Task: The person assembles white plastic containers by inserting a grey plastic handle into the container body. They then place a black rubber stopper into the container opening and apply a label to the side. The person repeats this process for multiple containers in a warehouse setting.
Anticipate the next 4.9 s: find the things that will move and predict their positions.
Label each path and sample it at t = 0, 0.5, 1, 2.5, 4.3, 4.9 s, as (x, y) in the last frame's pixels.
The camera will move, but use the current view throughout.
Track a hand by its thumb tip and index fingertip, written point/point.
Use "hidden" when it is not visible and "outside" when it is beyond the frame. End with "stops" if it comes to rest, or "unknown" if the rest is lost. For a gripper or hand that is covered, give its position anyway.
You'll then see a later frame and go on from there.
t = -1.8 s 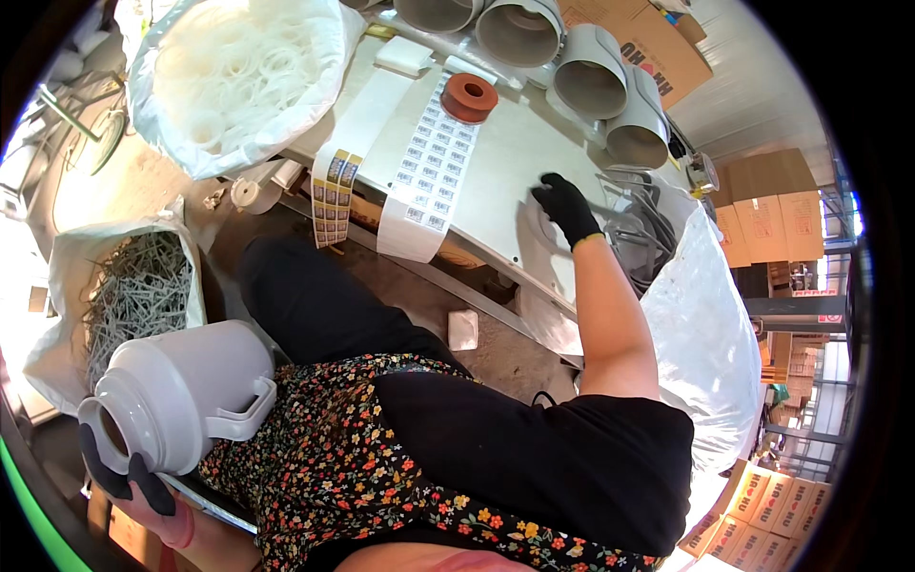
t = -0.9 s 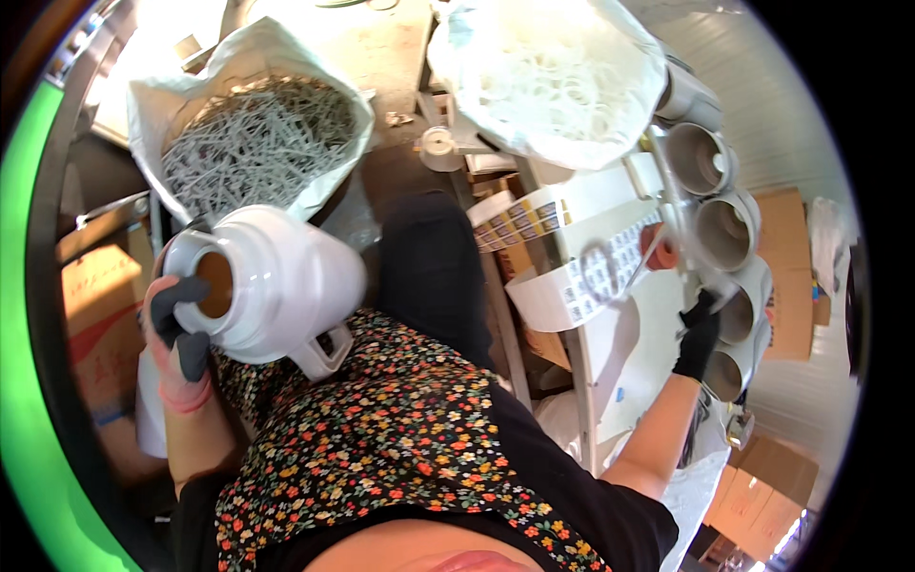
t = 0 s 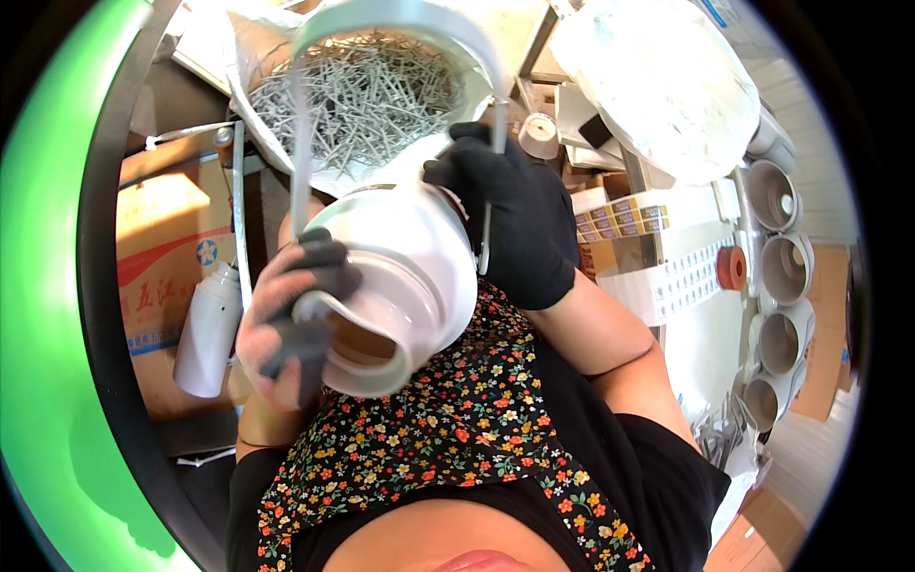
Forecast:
white plastic jug body: (393, 272) (391, 261) (495, 267) (834, 246) (786, 134) (786, 134)
grey curved plastic handle: (400, 17) outside (466, 27) (845, 251) hidden hidden
left hand: (319, 336)/(328, 334) (288, 261)/(274, 192) (409, 178)/(436, 149) (437, 160)/(465, 175) (429, 194)/(433, 186) (433, 190)/(437, 180)
right hand: (457, 149)/(438, 147) (454, 129)/(439, 99) (573, 172)/(541, 156) (824, 291)/(822, 271) (582, 131)/(603, 134) (586, 139)/(615, 132)

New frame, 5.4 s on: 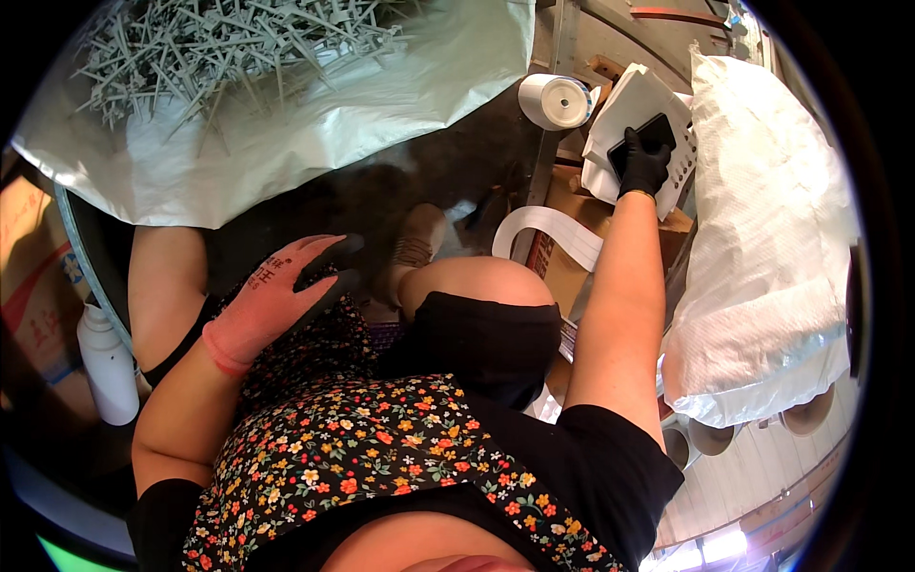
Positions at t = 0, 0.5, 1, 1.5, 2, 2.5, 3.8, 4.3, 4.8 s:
white plastic jug body: (109, 368) (109, 368) (109, 368) (109, 368) (111, 339) (114, 498) (332, 412) hidden (375, 478)
left hand: (335, 280)/(347, 242) (337, 284)/(345, 240) (362, 278)/(358, 230) (87, 339)/(69, 326) (108, 398)/(111, 384) (173, 517)/(149, 495) (246, 460)/(245, 452) (173, 523)/(123, 505) (358, 492)/(345, 503)
right hand: (624, 130)/(664, 144) (623, 129)/(667, 141) (622, 130)/(650, 133) (589, 182)/(609, 161) (650, 273)/(667, 248) (383, 446)/(364, 384) (538, 424)/(511, 409) outside (362, 516)/(360, 509)

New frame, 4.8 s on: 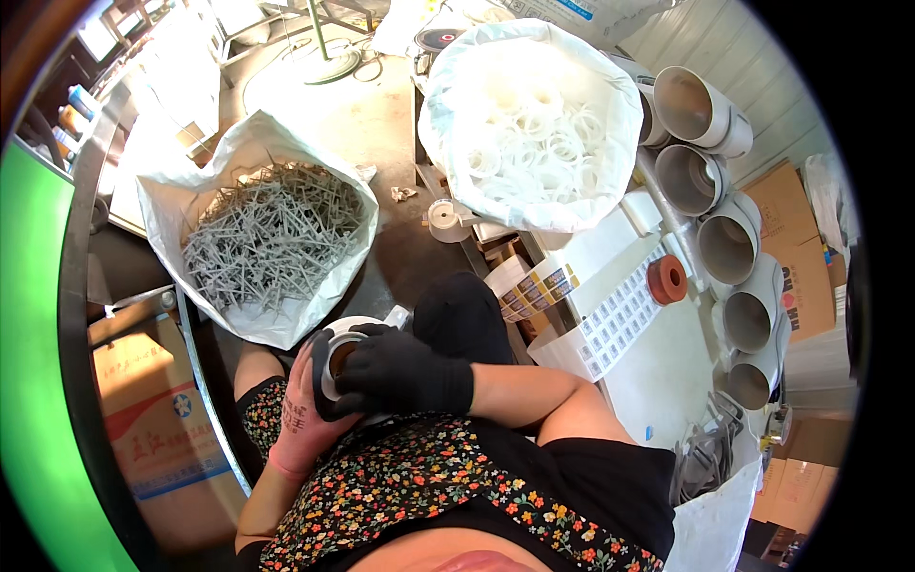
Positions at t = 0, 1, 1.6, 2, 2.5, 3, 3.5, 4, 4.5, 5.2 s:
white plastic jug body: (355, 357) (335, 397) (316, 414) (324, 419) (328, 417) (331, 396) (361, 387) (344, 377) (250, 337) (281, 382)
small white plastic ring cap: hidden (357, 379) (323, 427) (327, 443) (328, 444) (361, 418) (381, 401) (394, 390) hidden hidden
small white printed sticker: hidden hidden hidden hidden hidden hidden hidden hidden (589, 359) (314, 314)
left hand: (362, 411)/(325, 342) (348, 427)/(295, 377) (340, 443)/(291, 398) (348, 457)/(303, 413) (358, 453)/(305, 405) (393, 454)/(378, 393) (404, 458)/(418, 405) (268, 326)/(277, 328) (133, 266)/(147, 252) (181, 284)/(185, 265)
right hand: (353, 400)/(347, 384) (372, 386)/(353, 363) (339, 454)/(323, 446) (355, 470)/(330, 455) (356, 467)/(339, 462) (417, 441)/(399, 437) (427, 445)/(423, 435) (534, 388)/(543, 362) (588, 361)/(595, 355) (342, 311)/(310, 233)

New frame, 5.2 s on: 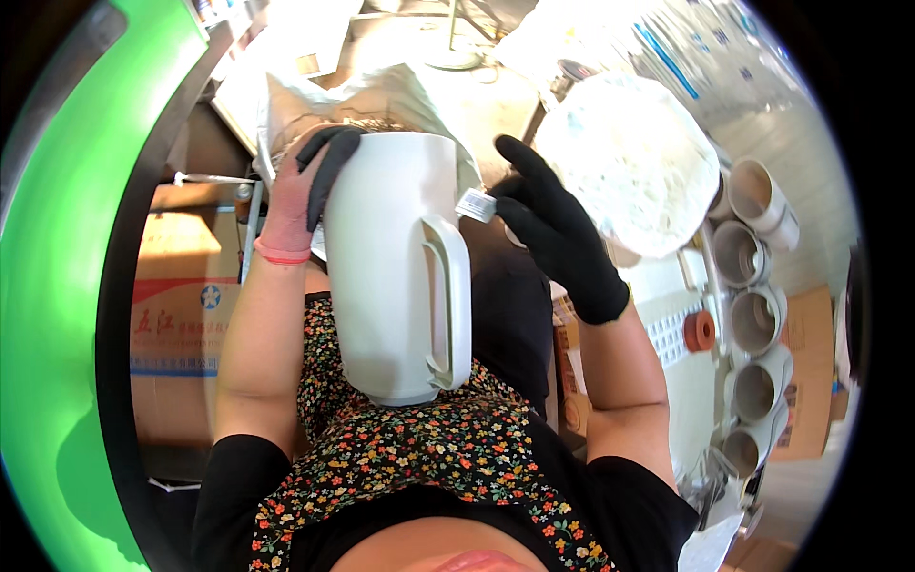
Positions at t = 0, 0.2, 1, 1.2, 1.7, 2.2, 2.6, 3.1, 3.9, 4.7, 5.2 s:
white plastic jug body: (397, 265) (386, 270) (530, 231) (467, 255) (443, 276) (450, 273) (459, 273) (425, 284) (419, 294) (421, 293) (424, 286)
small white printed sticker: (476, 206) (438, 198) hidden hidden hidden hidden hidden hidden hidden hidden hidden
blue and gold brand label: hidden hidden hidden hidden (617, 288) (612, 291) (554, 263) (451, 259) (440, 253) stops
left hand: (336, 144)/(347, 131) (320, 150)/(331, 137) (323, 221)/(335, 197) (408, 102)/(423, 88) (412, 140)/(429, 135) (422, 134)/(434, 131) (443, 141)/(452, 116) (406, 164)/(408, 117) (423, 180)/(425, 118) (407, 241)/(438, 139) (425, 198)/(430, 128)
right hand: (504, 211)/(501, 146) (449, 201)/(445, 133) (552, 243)/(526, 209) (521, 238)/(491, 209) (616, 290)/(633, 277) (623, 289)/(627, 285) (578, 268)/(583, 252) (498, 270)/(489, 234) (489, 274)/(477, 243) (524, 270)/(530, 231) (480, 246)/(489, 199)

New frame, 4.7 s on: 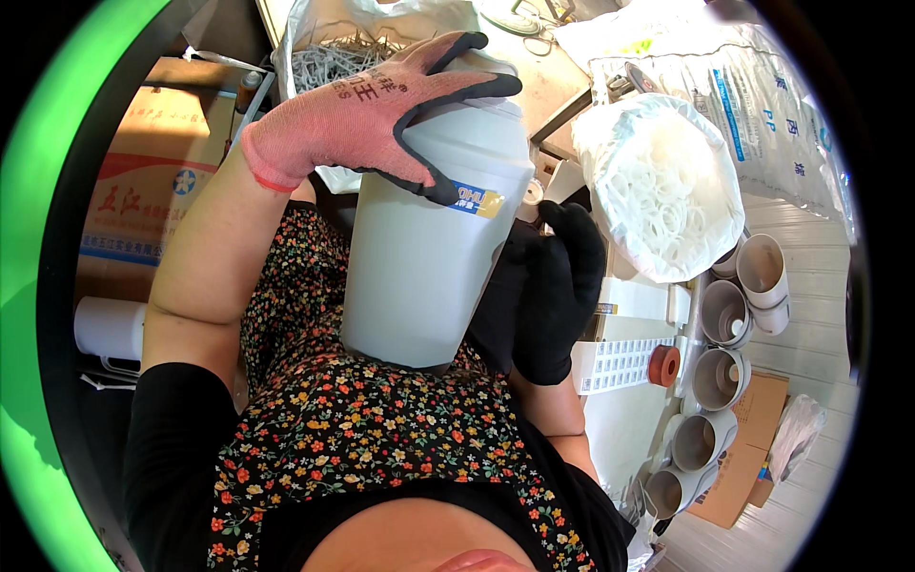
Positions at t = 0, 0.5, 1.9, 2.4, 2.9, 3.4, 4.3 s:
white plastic jug body: (429, 232) (433, 226) (441, 175) (387, 215) (395, 204) (411, 219) (416, 223)
bunch of grey plastic handles: (626, 521) (626, 521) (626, 521) (626, 521) (626, 521) (608, 523) (649, 446)
left hand: (430, 170)/(511, 77) (469, 132)/(505, 63) (357, 61)/outside (311, 129)/(313, 83) (362, 149)/(357, 94) (376, 163)/(368, 107) (384, 168)/(379, 108)
right hand: (543, 246)/(562, 209) (506, 204)/(533, 160) (501, 208)/(506, 191) (458, 302)/(468, 280) (624, 504)/(632, 512) (585, 522)/(595, 531) (638, 429)/(647, 422)

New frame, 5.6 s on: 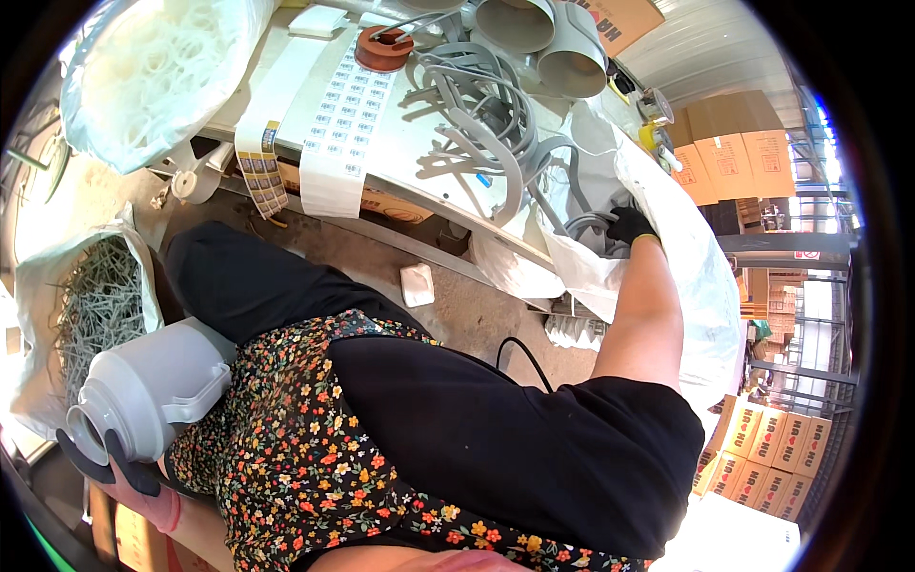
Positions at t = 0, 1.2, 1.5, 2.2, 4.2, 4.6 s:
white plastic jug body: (150, 386) (149, 397) (150, 402) (144, 414) (125, 447) (153, 490)
grey curved plastic handle: (589, 223) (555, 170) (531, 185) (474, 16) (16, 225) hidden
left hand: (104, 437)/(69, 429) (106, 453)/(72, 446) (108, 464)/(73, 456) (111, 474)/(72, 466) (141, 480)/(72, 489) (203, 522)/outside
right hand: (609, 234)/(609, 219) (570, 181)/(573, 160) (550, 183)/(557, 172) (535, 28)/(542, 19) (106, 229)/(96, 246) (33, 326)/(28, 339)

